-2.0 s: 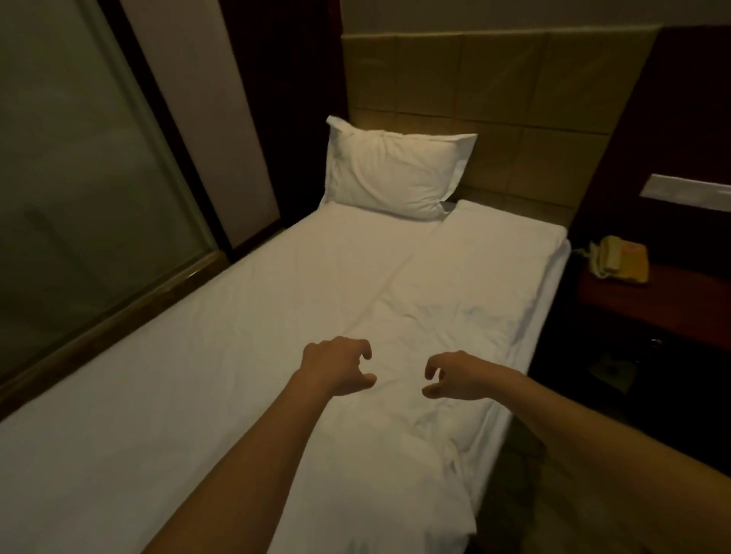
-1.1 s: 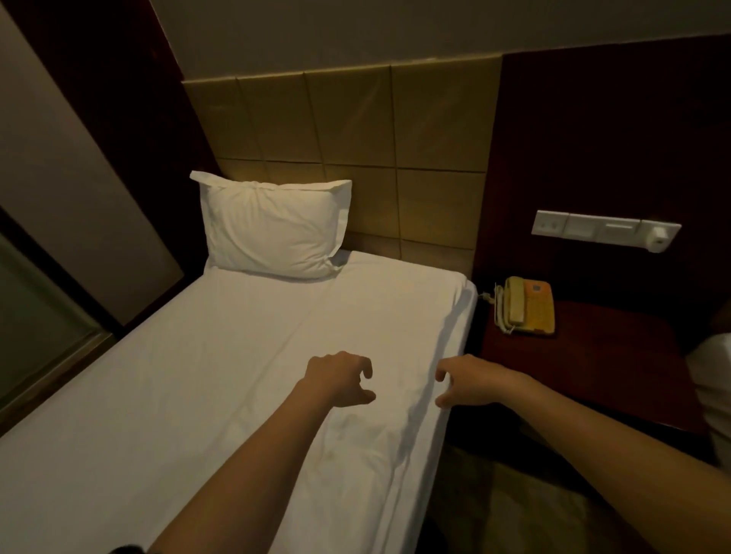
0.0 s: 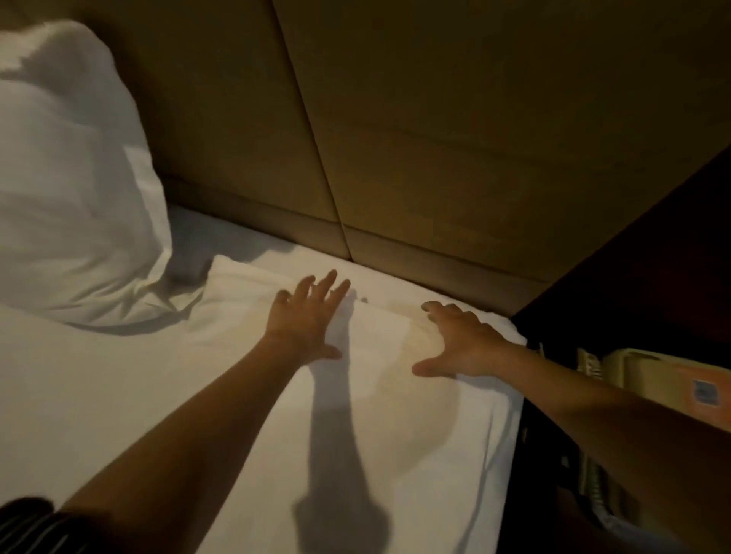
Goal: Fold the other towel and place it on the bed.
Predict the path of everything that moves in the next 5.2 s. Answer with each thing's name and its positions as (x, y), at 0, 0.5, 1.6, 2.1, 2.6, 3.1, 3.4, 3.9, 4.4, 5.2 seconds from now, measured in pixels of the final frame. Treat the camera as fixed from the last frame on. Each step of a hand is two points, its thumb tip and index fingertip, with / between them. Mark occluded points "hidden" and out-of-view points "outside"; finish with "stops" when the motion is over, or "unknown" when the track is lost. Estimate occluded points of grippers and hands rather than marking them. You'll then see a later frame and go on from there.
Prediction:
white towel: (337, 434) (337, 429) outside hidden outside outside outside outside outside outside
left hand: (344, 349)/(344, 270) (343, 354)/(336, 299) outside unknown
right hand: (408, 369)/(422, 304) (398, 369)/(417, 325) unknown

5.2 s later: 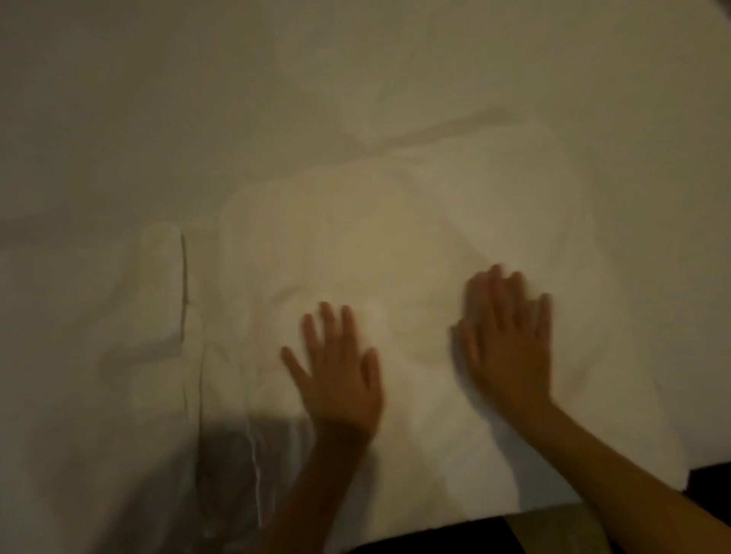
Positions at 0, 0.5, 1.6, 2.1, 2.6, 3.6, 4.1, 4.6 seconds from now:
white towel: (383, 337) (360, 352) (496, 317) (490, 333) (268, 462) outside outside outside
left hand: (378, 353)/(354, 317) (398, 455)/(379, 405) (538, 292)/(607, 221) (540, 252)/(605, 209) (297, 240)/(371, 202) outside outside outside
right hand: (449, 329)/(464, 285) (408, 430)/(421, 382) (579, 354)/(602, 324) (572, 352)/(617, 338) (374, 489)/(430, 445) unknown

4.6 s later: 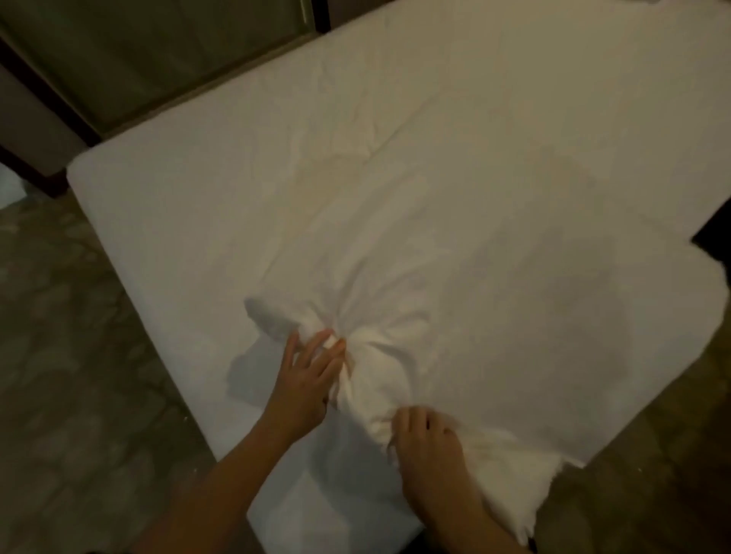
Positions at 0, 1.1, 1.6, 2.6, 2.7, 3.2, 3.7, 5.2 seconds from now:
white towel: (480, 303) (462, 287) (439, 274) (461, 251) (462, 249) (474, 255) (481, 279) (498, 285)
left hand: (319, 375)/(337, 358) (375, 269)/(329, 244) (348, 260)/(310, 247) (416, 213)/(372, 217) (402, 224)/(357, 230) (365, 296)/(324, 302) (366, 353)/(333, 353) (463, 280)/(420, 273)
right hand: (413, 462)/(407, 433) (398, 270)/(386, 231) (379, 212)/(370, 185) (445, 176)/(436, 149) (455, 160)/(449, 137) (455, 204)/(442, 183) (459, 259)/(447, 228) (562, 206)/(549, 181)

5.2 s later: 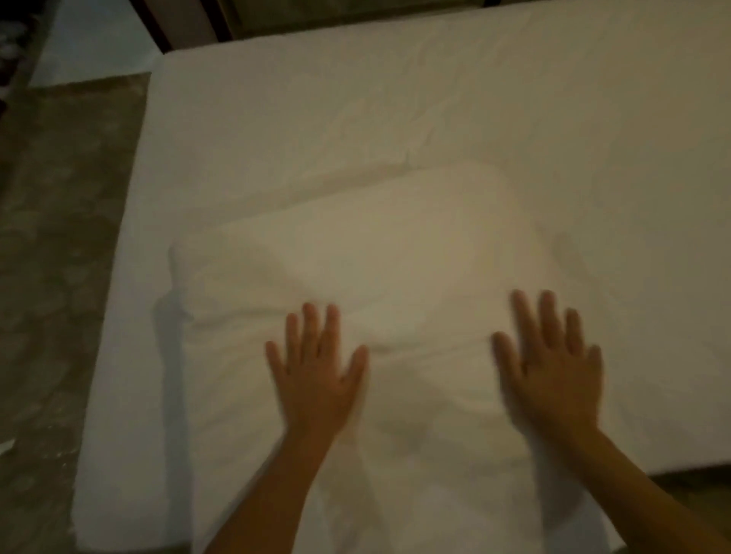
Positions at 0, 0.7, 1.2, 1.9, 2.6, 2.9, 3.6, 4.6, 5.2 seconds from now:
white towel: (383, 377) (434, 327) (435, 334) (412, 365) (430, 333) (425, 338) (371, 390) (366, 384) (327, 390)
left hand: (356, 349)/(328, 315) (502, 227)/(502, 189) (518, 256)/(527, 238) (499, 277)/(507, 239) (483, 188)/(483, 174) (428, 231)/(436, 202) (282, 368)/(290, 323) (255, 392)/(266, 339) (205, 360)/(239, 360)
right hand: (506, 337)/(522, 299) (535, 287)/(576, 290) (491, 296)/(523, 305) (563, 409)/(604, 417) (584, 369)/(604, 379) (527, 379)/(576, 383) (301, 457)/(358, 441) (201, 481)/(274, 448) (224, 484)/(234, 465)

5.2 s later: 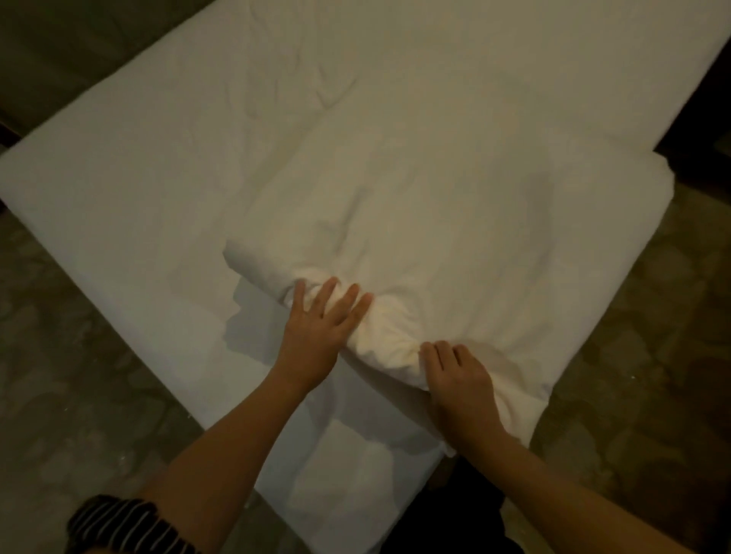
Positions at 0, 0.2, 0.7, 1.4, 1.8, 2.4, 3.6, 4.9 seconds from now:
white towel: (451, 240) (438, 235) (438, 235) (446, 226) (433, 229) (477, 185) (453, 127) (503, 98)
left hand: (333, 317)/(362, 290) (293, 301)/(324, 272) (323, 293)/(332, 269) (313, 239)/(282, 206) (352, 231)/(313, 235) (530, 124)/(491, 99) (513, 83)/(481, 104) (493, 58)/(459, 80)
right hand: (435, 377)/(431, 356) (403, 388)/(395, 364) (365, 328)/(381, 310) (406, 305)/(428, 254) (426, 307)/(439, 265) (569, 167)/(584, 117) (547, 107)/(543, 145) (577, 65)/(539, 134)

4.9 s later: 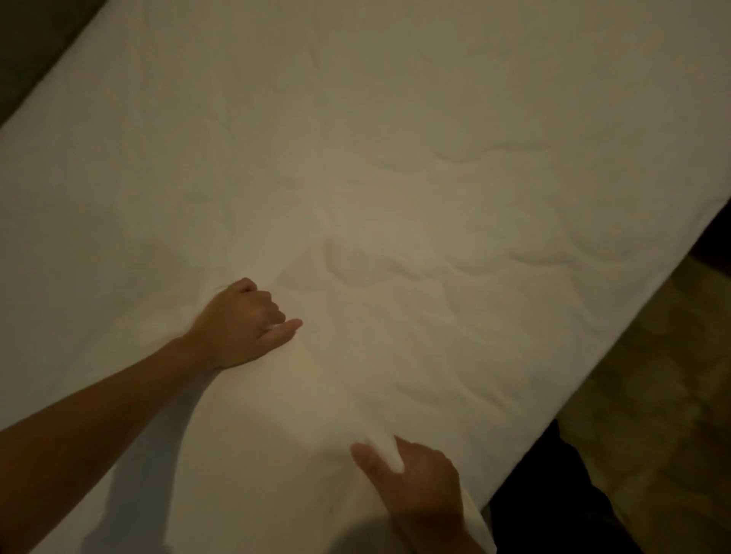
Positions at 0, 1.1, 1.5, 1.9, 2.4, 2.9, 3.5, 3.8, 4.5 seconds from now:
white towel: (263, 457) (514, 117) (606, 18) outside outside outside outside outside outside
left hand: (301, 309)/(262, 327) outside/(466, 38) outside outside outside outside outside outside outside
right hand: (356, 448)/(364, 435) (642, 36)/(615, 108) outside/(689, 17) outside outside outside outside outside outside

